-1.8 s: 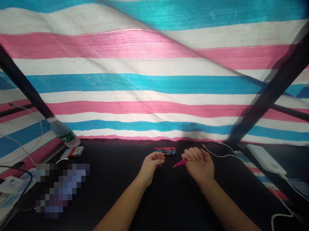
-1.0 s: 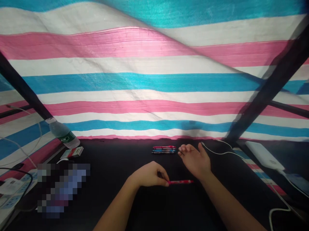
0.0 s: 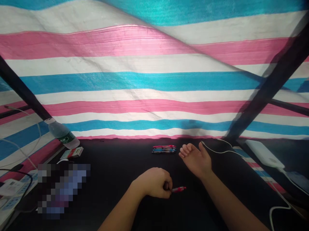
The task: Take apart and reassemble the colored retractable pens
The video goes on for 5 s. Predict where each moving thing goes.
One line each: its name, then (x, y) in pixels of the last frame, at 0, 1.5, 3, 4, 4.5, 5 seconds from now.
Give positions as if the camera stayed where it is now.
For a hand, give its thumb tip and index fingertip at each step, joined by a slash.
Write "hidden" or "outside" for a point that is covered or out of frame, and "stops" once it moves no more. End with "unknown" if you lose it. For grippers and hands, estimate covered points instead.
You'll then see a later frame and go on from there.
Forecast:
gray and black retractable pen: (163, 153) (163, 153) (167, 158) stops
left hand: (168, 195)/(171, 193) (170, 193)/(170, 191) (163, 158)/(163, 155) (164, 154)/(164, 154) (165, 155)/(164, 147) (166, 156)/(164, 152)
right hand: (198, 141)/(193, 151) (181, 148)/(180, 149) (173, 156)/(172, 164) (171, 158)/(168, 165) (168, 161)/(167, 166) (169, 162)/(168, 166)

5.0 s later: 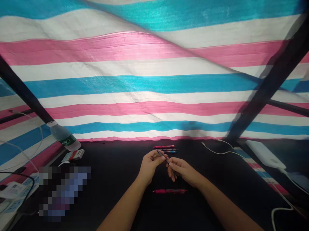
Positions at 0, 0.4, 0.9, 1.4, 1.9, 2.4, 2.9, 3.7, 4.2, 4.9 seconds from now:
gray and black retractable pen: (167, 160) (166, 160) (170, 161) (172, 157) (176, 155) (176, 157) (176, 156) (180, 171) (178, 156) (175, 157)
gray pen grip section with ink refill: hidden hidden hidden hidden (160, 163) (161, 163) (159, 160) (156, 158) (158, 159) (154, 156)
left hand: (166, 157)/(164, 154) (165, 155)/(159, 156) (166, 165)/(169, 162) (164, 162)/(167, 162) (166, 155)/(166, 159) (169, 160)/(169, 162) (169, 157)/(168, 159) (164, 153)/(164, 159) (168, 158)/(168, 156) (163, 153)/(163, 156)
right hand: (169, 163)/(168, 168) (168, 162)/(170, 164) (170, 160)/(171, 163) (176, 152)/(175, 156) (177, 152)/(178, 153) (174, 156)/(174, 156) (174, 156)/(173, 156) (179, 178)/(179, 179) (173, 155)/(174, 158) (175, 153)/(173, 157)

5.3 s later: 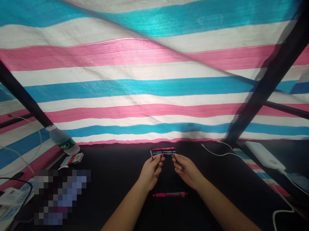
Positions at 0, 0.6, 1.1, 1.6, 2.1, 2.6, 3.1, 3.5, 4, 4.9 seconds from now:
gray and black retractable pen: (175, 159) (174, 158) (174, 159) (172, 158) (174, 156) (170, 162) (175, 163) (174, 159) (169, 165) (169, 161)
gray pen grip section with ink refill: (153, 159) (155, 161) (155, 161) (155, 161) (154, 159) (155, 160) (156, 159) (158, 162) (160, 158) (152, 150)
left hand: (162, 156)/(162, 156) (165, 157)/(165, 159) (165, 158)/(165, 158) (165, 158)/(164, 158) (164, 156)/(163, 157) (163, 158)/(165, 157) (160, 159)/(163, 151) (165, 164)/(166, 160) (166, 163)/(163, 156) (153, 152)/(150, 155)
right hand: (175, 155)/(173, 157) (172, 156)/(172, 161) (172, 157)/(172, 161) (179, 152)/(172, 156) (179, 151)/(176, 155) (168, 164)/(167, 162) (174, 163)/(176, 167) (176, 155)/(174, 160) (167, 168)/(166, 171) (169, 164)/(168, 166)

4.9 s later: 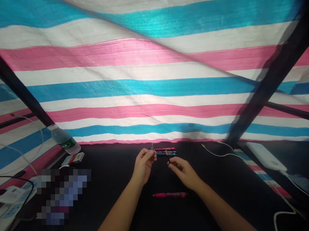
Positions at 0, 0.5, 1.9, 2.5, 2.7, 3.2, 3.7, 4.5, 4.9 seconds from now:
gray and black retractable pen: (169, 161) (170, 168) (173, 159) (174, 163) (174, 163) (170, 163) (173, 160) stops
gray pen grip section with ink refill: (152, 150) (154, 156) (154, 156) (157, 156) (157, 156) (158, 156) stops
left hand: (154, 152)/(150, 155) (161, 154)/(159, 157) (159, 153)/(159, 154) (161, 155)/(161, 155) (161, 155)/(161, 155) (162, 155)/(162, 152) (157, 152)/(159, 151) (160, 156)/(157, 152) (160, 156)/(157, 153)
right hand: (169, 165)/(168, 166) (168, 168)/(169, 172) (174, 159)/(172, 160) (171, 164)/(170, 164) (171, 164)/(170, 165) (169, 164)/(167, 166) (173, 159)/(171, 159) stops

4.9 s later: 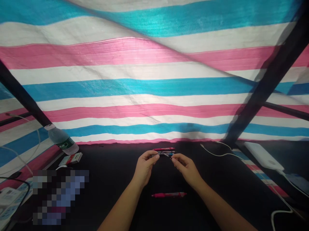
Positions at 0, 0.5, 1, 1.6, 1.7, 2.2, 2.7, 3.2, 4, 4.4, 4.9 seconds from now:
left hand: (159, 156)/(156, 153) (159, 157)/(155, 151) (168, 163)/(166, 158) (168, 161)/(166, 159) (168, 161)/(166, 159) (163, 158)/(162, 156) (164, 160)/(164, 158) stops
right hand: (172, 159)/(171, 160) (172, 160)/(170, 161) (169, 164)/(169, 161) (171, 168)/(168, 158) (171, 169)/(168, 158) (175, 168)/(170, 154) (174, 167)/(169, 156) (171, 163)/(168, 161) (171, 160)/(170, 166) (171, 159)/(170, 169) (169, 163)/(170, 163)

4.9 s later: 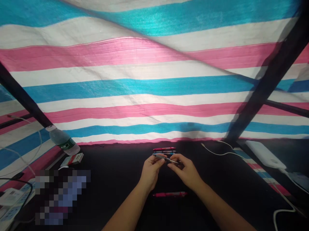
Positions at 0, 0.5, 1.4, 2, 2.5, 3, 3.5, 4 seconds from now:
gray and black retractable pen: (169, 160) (168, 161) (168, 157) (192, 157) (191, 157) (182, 162) (167, 182) (170, 190)
left hand: (165, 160)/(164, 156) (165, 160)/(164, 156) (165, 160)/(164, 155) (167, 165)/(166, 158) (166, 165)/(165, 159) (175, 171)/(174, 165) (163, 185)/(164, 183) (166, 191)/(166, 190)
right hand: (169, 163)/(170, 162) (171, 161)/(171, 168) (176, 156)/(173, 156) (204, 147)/(208, 154) (205, 147)/(208, 155) (192, 148)/(193, 163) (173, 183)/(172, 183) (176, 191)/(175, 192)

